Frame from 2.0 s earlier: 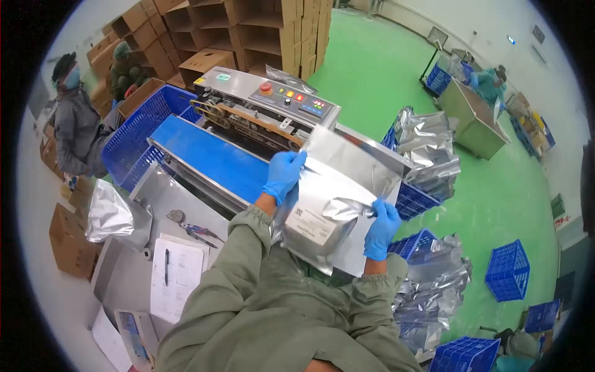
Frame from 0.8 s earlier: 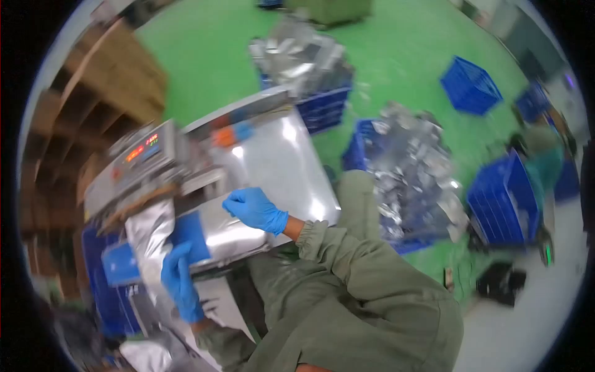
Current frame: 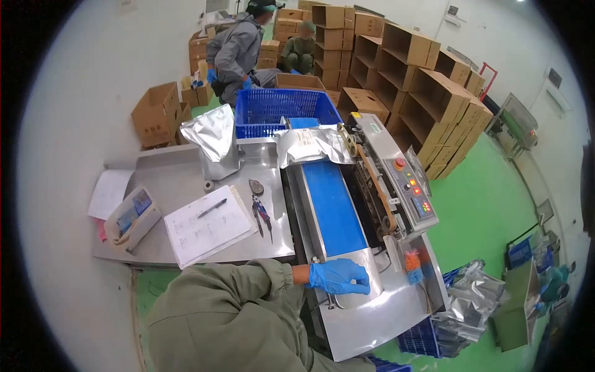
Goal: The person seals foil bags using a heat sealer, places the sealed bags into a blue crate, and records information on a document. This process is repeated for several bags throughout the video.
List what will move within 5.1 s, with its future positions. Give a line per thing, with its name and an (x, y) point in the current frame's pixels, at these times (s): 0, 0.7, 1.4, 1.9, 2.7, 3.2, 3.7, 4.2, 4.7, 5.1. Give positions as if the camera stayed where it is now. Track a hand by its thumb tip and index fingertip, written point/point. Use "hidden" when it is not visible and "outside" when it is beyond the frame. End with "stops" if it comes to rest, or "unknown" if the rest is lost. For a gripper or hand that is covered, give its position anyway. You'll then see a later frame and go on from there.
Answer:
silver foil bag: hidden (457, 329) (400, 275) (394, 268) (347, 270) (327, 214) (304, 137) stops
silver foil bag: hidden hidden hidden hidden hidden hidden hidden hidden outside (422, 287)
left hand: (366, 291)/(363, 288) (454, 321)/(491, 284) (381, 229)/(381, 239) (395, 215)/(395, 219) (375, 221)/(365, 224) (373, 209)/(373, 205) (367, 270)/(365, 274) (378, 298)/(378, 293) (359, 305)/(357, 304) (371, 259)/(386, 245)
right hand: (449, 291)/(452, 285) (492, 358)/(489, 356) (394, 295)/(404, 288) (411, 304)/(407, 304) (389, 286)/(381, 290) (368, 237)/(359, 242) (419, 370)/(417, 371) (412, 239)/(415, 241) outside (469, 338)/(473, 328)

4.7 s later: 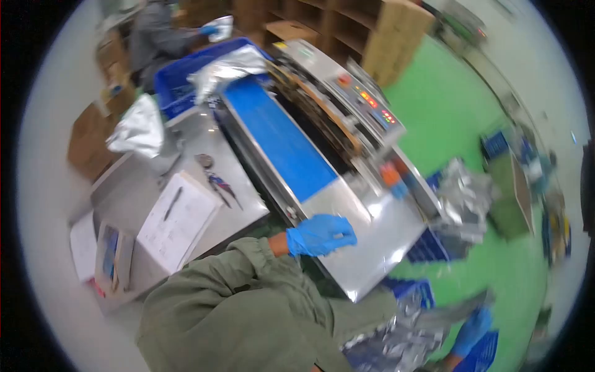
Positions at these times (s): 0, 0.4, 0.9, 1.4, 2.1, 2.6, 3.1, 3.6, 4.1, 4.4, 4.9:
silver foil bag: (451, 314) (418, 231) (373, 218) (384, 205) (335, 200) (311, 160) (295, 130) stops
silver foil bag: hidden hidden hidden hidden hidden hidden outside outside (444, 291) (372, 204) (375, 197)
left hand: (352, 248)/(350, 246) (345, 202)/(358, 179) (332, 178)/(338, 178) (360, 150)/(357, 162) (332, 151)/(324, 157) (304, 140)/(307, 134) (347, 226)/(348, 228) (350, 231)/(353, 233) (353, 215)/(362, 209) (326, 160)/(332, 140) (347, 143)/(346, 147)
right hand: (476, 313)/(480, 307) (482, 263)/(484, 254) (389, 240)/(403, 236) (406, 238)/(402, 237) (376, 214)/(369, 218) (329, 181)/(329, 185) outside outside (467, 320)/(477, 313) (423, 224)/(431, 214) (395, 221)/(393, 223)

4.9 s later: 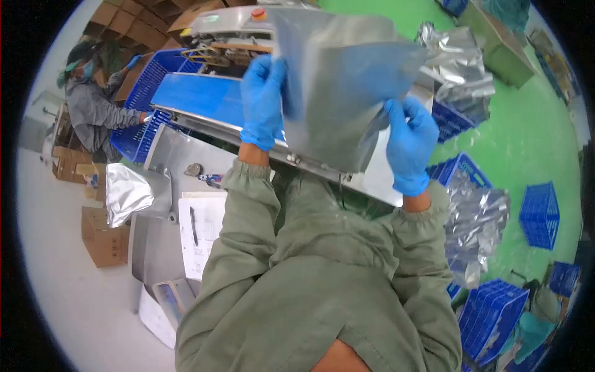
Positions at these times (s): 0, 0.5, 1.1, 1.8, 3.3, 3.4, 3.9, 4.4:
silver foil bag: (339, 88) (344, 135) (295, 117) (279, 99) stops
silver foil bag: hidden hidden hidden hidden (339, 106) (335, 116) (344, 108) (332, 133)
left hand: (283, 60)/(287, 64) (314, 90)/(311, 99) (267, 75)/(263, 87) (331, 136)/(335, 136) (264, 115)/(268, 103) (264, 110)/(269, 105) (284, 55)/(291, 69) (303, 82)/(298, 94)
right hand: (389, 105)/(388, 108) (402, 132)/(397, 140) (343, 106)/(340, 115) (457, 228)/(457, 230) (401, 108)/(413, 80) (392, 120)/(400, 103) (408, 116)/(402, 119) (386, 117)/(382, 125)

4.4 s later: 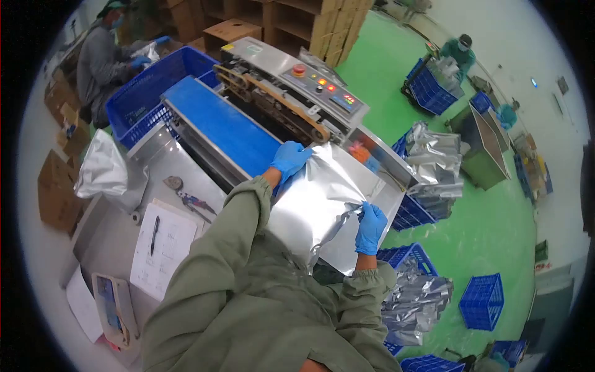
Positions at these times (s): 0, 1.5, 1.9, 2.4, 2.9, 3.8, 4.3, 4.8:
silver foil bag: (318, 203) (160, 145) (160, 145) (160, 145) hidden hidden hidden hidden
black pen: (154, 235) (150, 234) (164, 264) (164, 272) (165, 272) (169, 270) (163, 239) (163, 239)
left hand: (311, 150)/(301, 158) (144, 280)/(137, 268) (145, 279)/(138, 268) unknown
right hand: (367, 203)/(362, 209) (145, 245)/(155, 247) (157, 275)/(156, 272) (157, 280)/(155, 276) (156, 280)/(155, 276) (156, 277)/(156, 273) (191, 251)/(207, 257) (392, 289)/(390, 291)

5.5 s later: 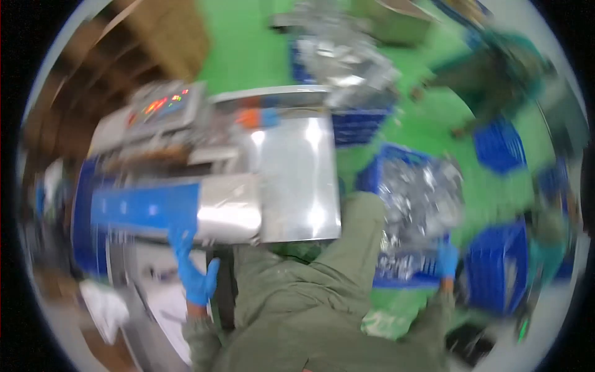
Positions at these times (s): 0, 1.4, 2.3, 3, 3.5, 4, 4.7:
silver foil bag: (430, 240) (245, 150) (235, 186) (137, 196) (109, 208) stops
silver foil bag: hidden hidden hidden hidden (422, 203) (405, 246) (127, 252)
left hand: (214, 259)/(188, 235) (140, 175)/(146, 176) (167, 175)/(170, 183) (175, 229)/(179, 221) (231, 228)/(235, 222) (219, 243)/(224, 239) (139, 200)/(149, 180)
right hand: (440, 246)/(441, 246) (246, 173)/(245, 176) (228, 173)/(232, 183) (270, 193)/(271, 195) (425, 211)/(425, 209) (456, 223)/(458, 217) (229, 185)/(225, 163)

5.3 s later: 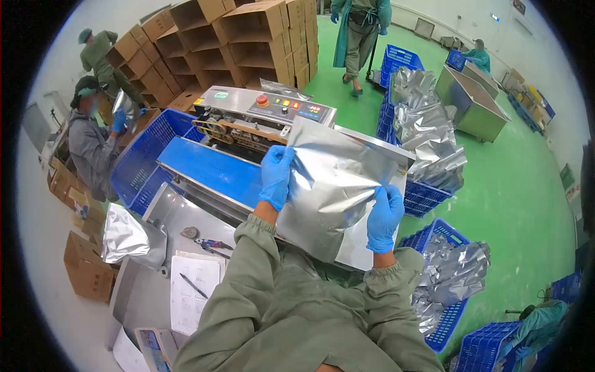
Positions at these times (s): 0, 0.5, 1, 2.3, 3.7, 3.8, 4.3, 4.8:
silver foil bag: (333, 186) (315, 197) (294, 192) (126, 106) (126, 106) (126, 106) hidden hidden
silver foil bag: hidden hidden hidden (455, 276) (337, 214) (334, 203) (339, 187) (319, 210)
left hand: (291, 149)/(291, 155) (297, 172)/(294, 179) (277, 162)/(273, 170) (313, 215)/(315, 212) (312, 189)/(316, 189) (301, 181)/(306, 186) (297, 144)/(297, 154) (292, 164)/(287, 175)
right hand: (381, 190)/(376, 195) (369, 194)/(366, 199) (345, 184)/(344, 191) (462, 283)/(463, 282) (364, 207)/(366, 200) (370, 200)/(370, 194) (384, 182)/(377, 186) (361, 190)/(358, 201)

